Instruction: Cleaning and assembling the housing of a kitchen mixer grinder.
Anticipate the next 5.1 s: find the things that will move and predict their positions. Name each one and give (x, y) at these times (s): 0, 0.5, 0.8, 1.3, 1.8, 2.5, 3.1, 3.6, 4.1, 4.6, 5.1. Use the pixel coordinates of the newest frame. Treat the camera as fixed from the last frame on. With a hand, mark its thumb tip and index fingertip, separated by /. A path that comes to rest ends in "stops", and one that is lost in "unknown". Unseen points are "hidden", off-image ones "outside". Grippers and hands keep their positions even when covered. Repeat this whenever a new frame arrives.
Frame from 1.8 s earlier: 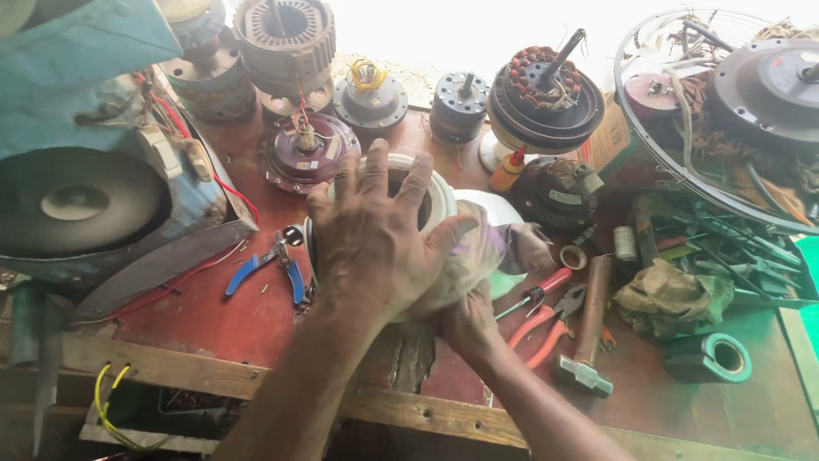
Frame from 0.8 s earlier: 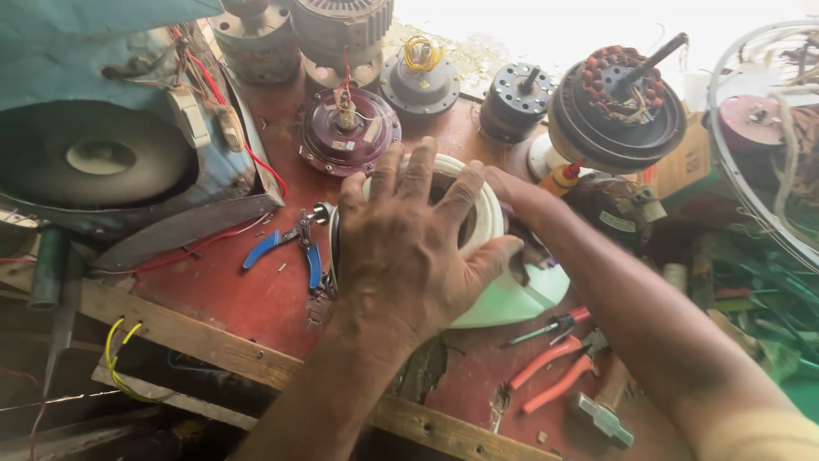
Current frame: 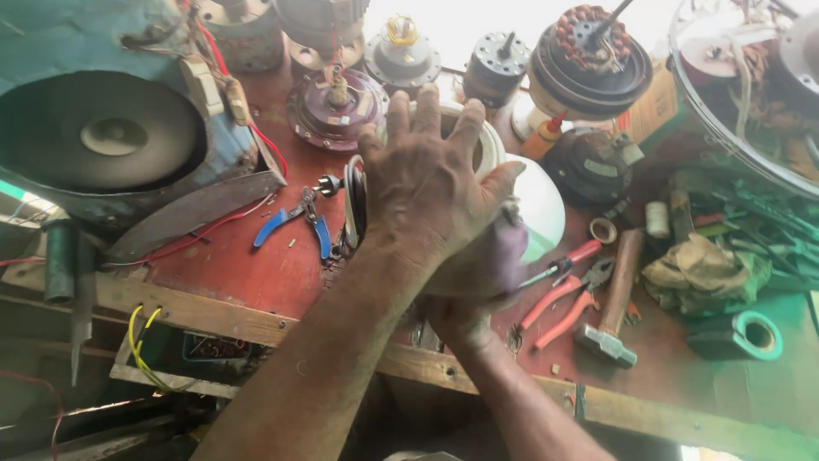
white mixer grinder base: (454, 205) (451, 183) (453, 177) (452, 196) (456, 206) (429, 231) (437, 262) (426, 250) (458, 254) (471, 257) (471, 269)
purple and beige cloth rag: (489, 259) (486, 253) (534, 206) (549, 212) (566, 277) (471, 253) (398, 132) (429, 166) (508, 243) (509, 213) (488, 170)
left hand: (516, 170)/(469, 101) (500, 114)/(450, 62) (481, 88)/(446, 41) (453, 135)/(401, 52) (470, 111)/(428, 47) (430, 152)/(409, 65) (409, 156)/(345, 17) (386, 186)/(336, 41) (493, 185)/(490, 51) (539, 163)/(507, 47) (491, 77)/(458, 20)
right hand: (434, 280)/(440, 268) (479, 278)/(483, 249) (547, 192)/(563, 163) (550, 163)/(531, 163) (579, 238)/(568, 230) (456, 197)/(441, 171) (386, 107)/(371, 67) (418, 150)/(384, 101) (505, 271)/(486, 247) (503, 199)/(482, 207) (500, 125)/(494, 95)

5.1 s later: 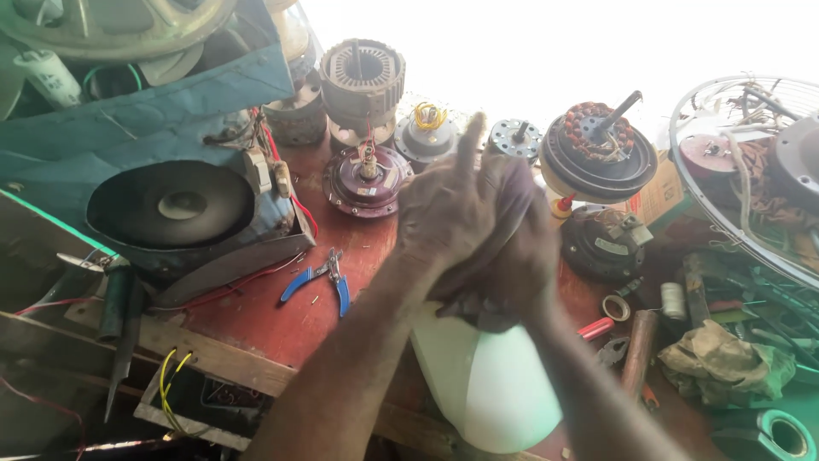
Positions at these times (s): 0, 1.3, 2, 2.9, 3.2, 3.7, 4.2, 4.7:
white mixer grinder base: (480, 327) (482, 311) (467, 315) (463, 308) (457, 313) (457, 296) (461, 257) (467, 269)
purple and beige cloth rag: (499, 237) (485, 222) (406, 236) (446, 191) (403, 254) (403, 213) (360, 203) (335, 209)
left hand: (501, 160)/(475, 113) (382, 150)/(409, 127) (379, 234)/(370, 205) (455, 186)/(458, 168) (397, 261)/(402, 234) (396, 207)/(404, 192) (407, 197)/(407, 192) (388, 207)/(383, 202)
right hand: (510, 199)/(506, 172) (446, 249)/(430, 211) (499, 190)/(504, 161) (509, 198)/(505, 176) (497, 202)/(491, 177) (498, 203)/(493, 176) (497, 198)/(493, 168) (496, 197)/(493, 167)

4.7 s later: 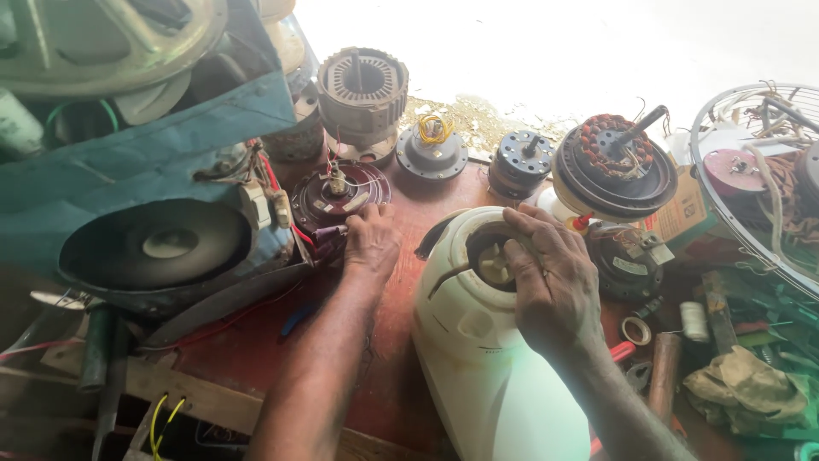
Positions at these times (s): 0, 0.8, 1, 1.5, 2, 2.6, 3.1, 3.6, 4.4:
white mixer grinder base: (493, 346) (516, 378) (498, 367) (497, 367) (518, 373) (599, 424) (525, 331) (525, 330) (508, 328)
purple and beige cloth rag: (330, 238) (427, 303) (398, 269) (500, 193) (457, 270) (654, 351) (523, 306) (541, 291) (522, 358)
left hand: (386, 235)/(381, 228) (476, 237)/(480, 205) (516, 250)/(515, 211) (494, 176)/(505, 199) (444, 283)/(439, 244) outside/(673, 355) (586, 255)/(518, 187) (566, 273)/(519, 193) (565, 268)/(517, 192)
right hand: (515, 248)/(509, 212) (521, 239)/(499, 213) (511, 231)/(491, 214) (519, 233)/(506, 195) (531, 218)/(518, 190) (583, 382)/(637, 336) (554, 267)/(533, 244) (503, 243)/(490, 227) (478, 423)/(448, 378)

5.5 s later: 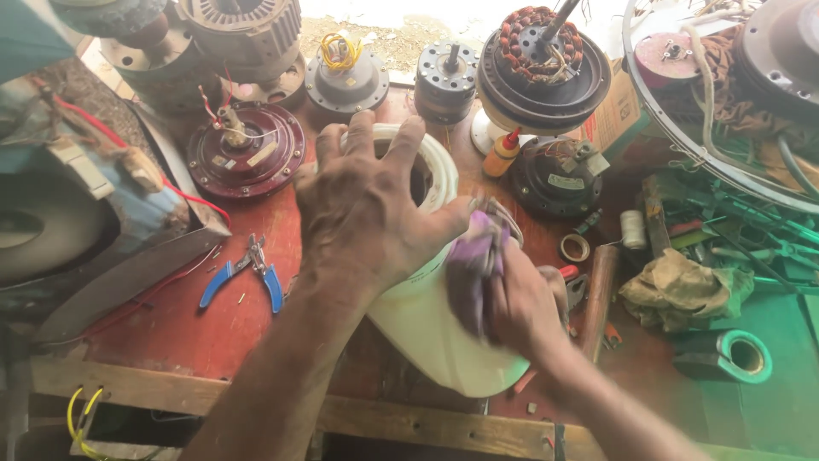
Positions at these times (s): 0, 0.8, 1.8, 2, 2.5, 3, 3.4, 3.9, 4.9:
white mixer grinder base: (429, 275) (429, 275) (420, 274) (407, 265) (420, 296) (425, 300) (442, 299) (431, 303) (398, 334)
purple and beige cloth rag: (476, 262) (483, 274) (475, 241) (493, 297) (452, 255) (454, 302) (445, 209) (443, 207) (344, 306)
left hand: (468, 211)/(413, 122) (468, 205)/(415, 114) (417, 198)/(377, 107) (389, 182)/(358, 97) (364, 260)/(346, 152) (408, 261)/(390, 153) (417, 261)/(398, 153) (406, 256)/(358, 100) (425, 249)/(388, 163)
right hand: (489, 271)/(483, 237) (489, 290)/(492, 246) (476, 239)/(464, 256) (506, 342)/(500, 322) (447, 224)/(424, 229) (465, 282)/(451, 243) (436, 204)/(413, 177) (420, 223)/(417, 210) (321, 381)/(280, 365)

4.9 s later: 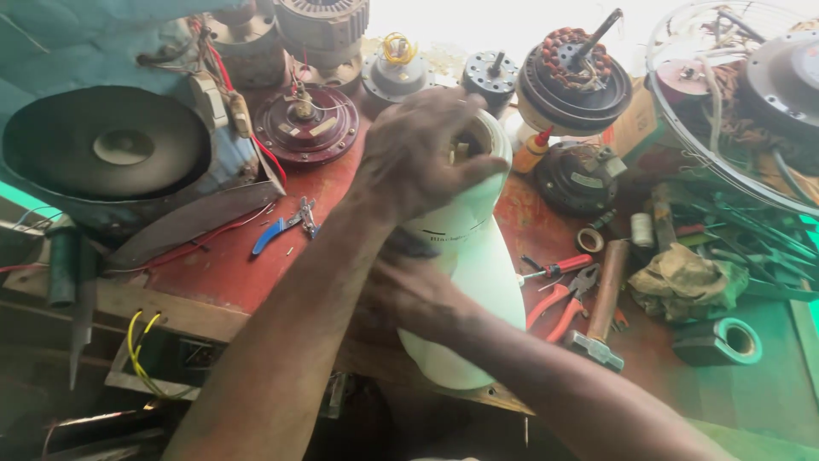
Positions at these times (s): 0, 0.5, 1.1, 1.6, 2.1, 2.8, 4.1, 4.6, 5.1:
white mixer grinder base: (461, 256) (448, 250) (438, 243) (446, 243) (432, 206) (416, 185) (427, 166) (434, 160) (446, 165)
purple and beige cloth rag: (407, 246) (387, 296) (371, 176) (381, 184) (370, 160) (399, 235) (362, 144) (358, 164) (469, 197)
left hand: (497, 181)/(473, 118) (359, 280)/(369, 257) (373, 184)/(378, 166) (390, 207)/(384, 181) (385, 175)/(377, 151) (453, 265)/(450, 233) (383, 182)/(367, 153) (380, 191)/(372, 157) (521, 209)/(482, 146)
right hand: (380, 306)/(351, 286) (396, 288)/(382, 260) (423, 304)/(508, 214) (428, 289)/(495, 205) (418, 252)/(497, 174) (479, 203)/(473, 175) (451, 218)/(465, 187) (456, 213)/(468, 185) (590, 203)/(569, 157)

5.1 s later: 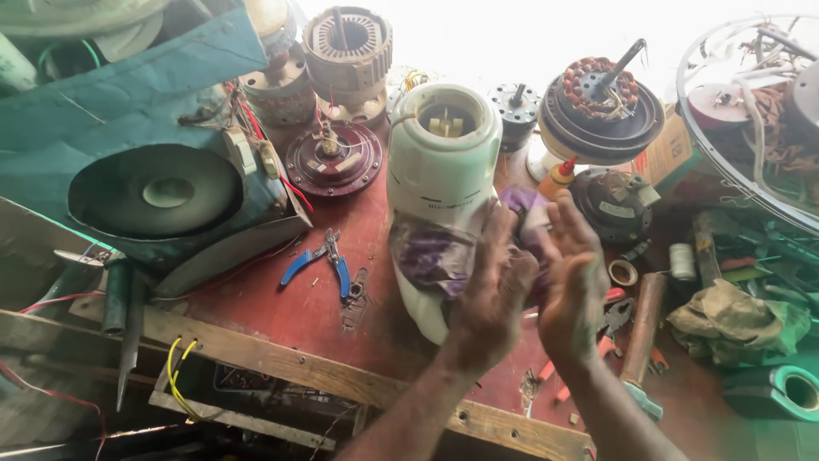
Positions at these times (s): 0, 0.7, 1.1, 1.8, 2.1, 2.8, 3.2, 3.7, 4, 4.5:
white mixer grinder base: (442, 218) (462, 222) (456, 229) (457, 225) (451, 224) (447, 217) (444, 223) (451, 215) (443, 215) (452, 204)
purple and beige cloth rag: (467, 246) (524, 224) (505, 210) (488, 165) (485, 225) (456, 273) (465, 292) (455, 307) (478, 235) (502, 241)
left hand: (517, 260)/(476, 199) (511, 121)/(446, 19) (484, 101)/(448, 52) (462, 93)/(436, 58) (456, 90)/(431, 57) (451, 96)/(430, 69) (451, 94)/(431, 68) (454, 101)/(434, 73) stops
right hand: (589, 251)/(569, 203) (543, 201)/(544, 171) (477, 183)/(515, 138) (493, 153)/(493, 115) (477, 237)/(499, 187) (391, 260)/(383, 252) (394, 323)/(379, 310) (455, 346)/(441, 318) (478, 236)/(491, 205) (479, 168)/(465, 174)

